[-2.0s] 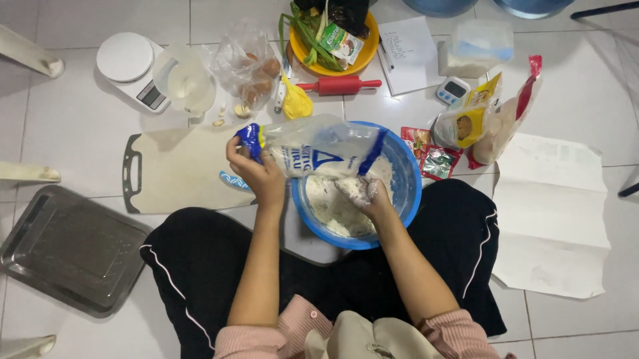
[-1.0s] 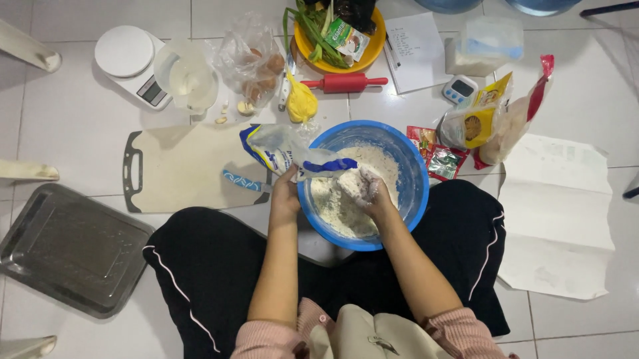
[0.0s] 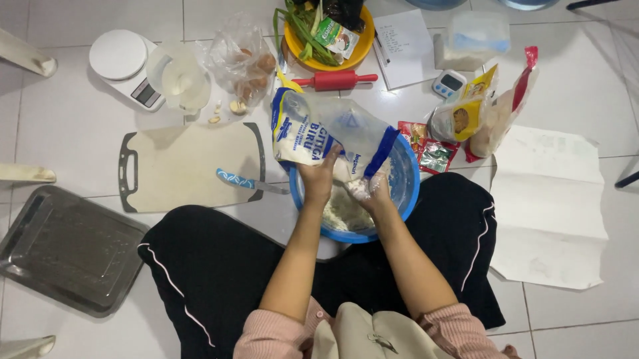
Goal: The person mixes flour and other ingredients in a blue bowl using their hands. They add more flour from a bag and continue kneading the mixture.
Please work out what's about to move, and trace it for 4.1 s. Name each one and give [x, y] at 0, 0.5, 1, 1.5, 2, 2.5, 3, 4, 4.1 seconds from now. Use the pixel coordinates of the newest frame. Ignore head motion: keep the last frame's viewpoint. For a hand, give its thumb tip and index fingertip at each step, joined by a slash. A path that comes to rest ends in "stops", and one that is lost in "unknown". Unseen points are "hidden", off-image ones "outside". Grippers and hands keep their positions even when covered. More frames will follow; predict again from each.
blue and clear plastic flour bag: [329, 135] [329, 138] [327, 135] [316, 133] [323, 134] [321, 134] [323, 133] [338, 109] [340, 104]
left hand: [345, 148]/[313, 133] [332, 141]/[302, 137] [333, 148]/[317, 139] [329, 149]/[309, 140] [317, 146]/[314, 139] [317, 136]/[310, 138] [316, 135]/[307, 139] [330, 137]/[316, 111] [340, 140]/[324, 112]
right hand: [359, 153]/[347, 148] [359, 147]/[349, 143] [361, 158]/[353, 153] [357, 167]/[344, 164] [340, 160]/[338, 167] [333, 167]/[347, 176] [333, 182]/[341, 178] [340, 185]/[345, 173] [340, 184]/[344, 172]

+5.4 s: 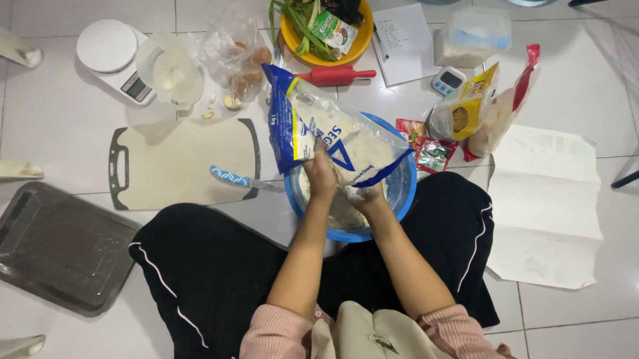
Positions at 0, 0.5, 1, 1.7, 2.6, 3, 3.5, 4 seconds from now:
blue and clear plastic flour bag: [329, 135] [349, 143] [319, 140] [313, 138] [317, 142] [318, 146] [324, 144] [318, 135]
white flour dough mixture: [345, 204] [344, 210] [347, 198] [346, 191] stops
left hand: [321, 140]/[316, 131] [360, 165]/[338, 140] [319, 138]/[314, 133] [294, 138]/[283, 129] [309, 138]/[299, 136] [310, 146]/[305, 140] [319, 149]/[307, 142] [341, 162]/[333, 151]

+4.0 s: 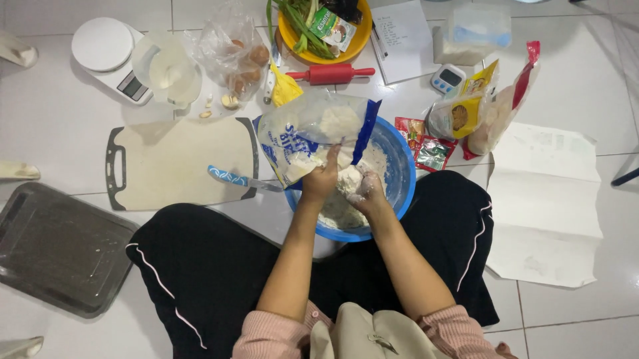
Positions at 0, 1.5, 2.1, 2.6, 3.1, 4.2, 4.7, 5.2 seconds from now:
blue and clear plastic flour bag: [315, 132] [309, 140] [314, 141] [305, 128] [255, 102] [256, 115] [255, 107] [247, 103]
left hand: [338, 159]/[330, 148] [329, 140]/[312, 134] [336, 144]/[320, 135] [330, 138]/[320, 137] [260, 110]/[266, 111] [242, 160]/[246, 157] [262, 154]/[237, 146] [259, 151]/[246, 137]
right hand: [356, 164]/[341, 160] [348, 163]/[339, 161] [347, 158]/[338, 157] [347, 149]/[331, 168] [358, 164]/[362, 156] [329, 186]/[349, 151] [344, 171]/[346, 150] [345, 184]/[342, 171]

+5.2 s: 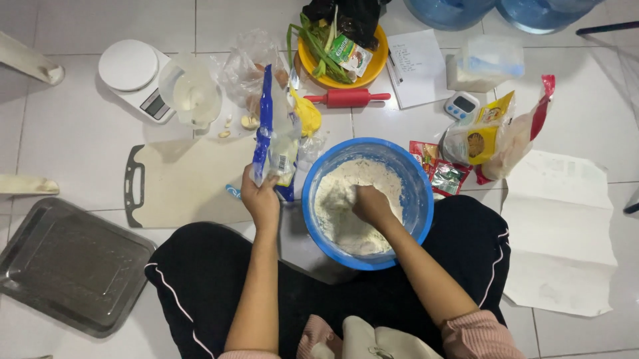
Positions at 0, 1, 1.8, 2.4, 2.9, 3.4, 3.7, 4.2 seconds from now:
blue and clear plastic flour bag: [275, 135] outside [247, 58] stops
left hand: [279, 177]/[267, 163] [288, 89]/[276, 73] [310, 214]/[295, 187] [308, 205]/[299, 182] stops
right hand: [359, 208]/[356, 195] [344, 228]/[327, 199] [368, 207]/[376, 168] [352, 223]/[340, 210] [362, 206]/[348, 182] [335, 219]/[329, 209] [354, 205]/[345, 186] [346, 227]/[346, 193]

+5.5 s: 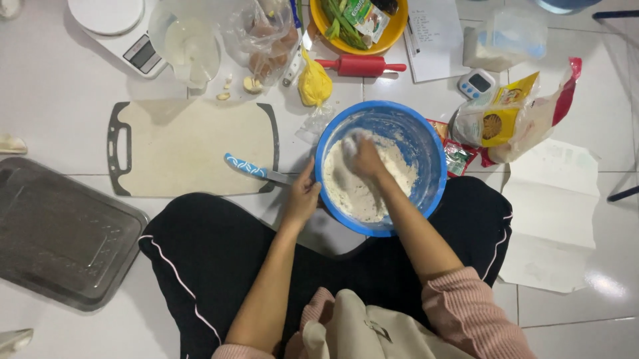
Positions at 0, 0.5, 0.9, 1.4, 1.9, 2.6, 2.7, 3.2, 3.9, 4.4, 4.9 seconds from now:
white flour dough mixture: [368, 177] [362, 180] [355, 175] [358, 178] [359, 179] [358, 181] [358, 181] [359, 180] [357, 178] stops
left hand: [319, 186]/[312, 158] [310, 177]/[307, 157] [312, 176]/[300, 157] [308, 174]/[301, 152] [309, 173]/[305, 152] [309, 173]/[304, 156] [312, 169]/[304, 158] [310, 168]/[302, 166] [313, 177]/[297, 167] [305, 178]/[299, 159] [311, 176]/[303, 161]
right hand: [339, 141]/[344, 137] [359, 189]/[358, 176] [367, 179]/[364, 155] [349, 156]/[343, 141] [336, 148]/[331, 142] [363, 192]/[359, 177] [368, 182]/[364, 170] [357, 225]/[367, 180] [378, 170]/[379, 156] [351, 204]/[342, 190] [361, 182]/[353, 153]

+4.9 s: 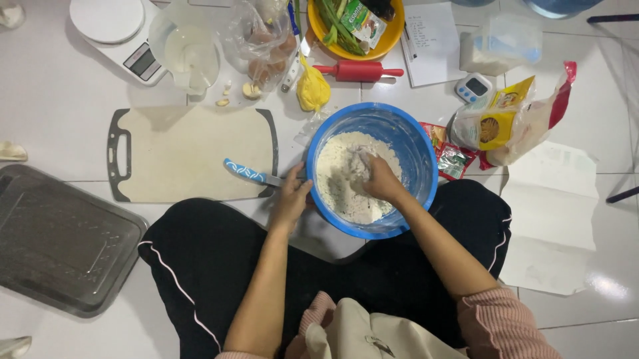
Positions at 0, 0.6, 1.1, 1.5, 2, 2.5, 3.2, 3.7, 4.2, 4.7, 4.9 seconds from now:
blue mixing bowl: [371, 171] [370, 175] [375, 176] [375, 176] [377, 179] stops
left hand: [310, 179]/[303, 164] [310, 180]/[306, 156] [317, 178]/[312, 155] [316, 182]/[311, 156] [318, 181]/[314, 157] [316, 181]/[312, 160] stops
right hand: [360, 185]/[352, 156] [340, 214]/[332, 198] [368, 192]/[367, 179] [381, 150]/[384, 136] [363, 206]/[361, 194] [367, 222]/[369, 177] [361, 213]/[356, 201] [370, 189]/[369, 166] [355, 219]/[352, 209] [363, 194]/[366, 176] [364, 226]/[364, 174]

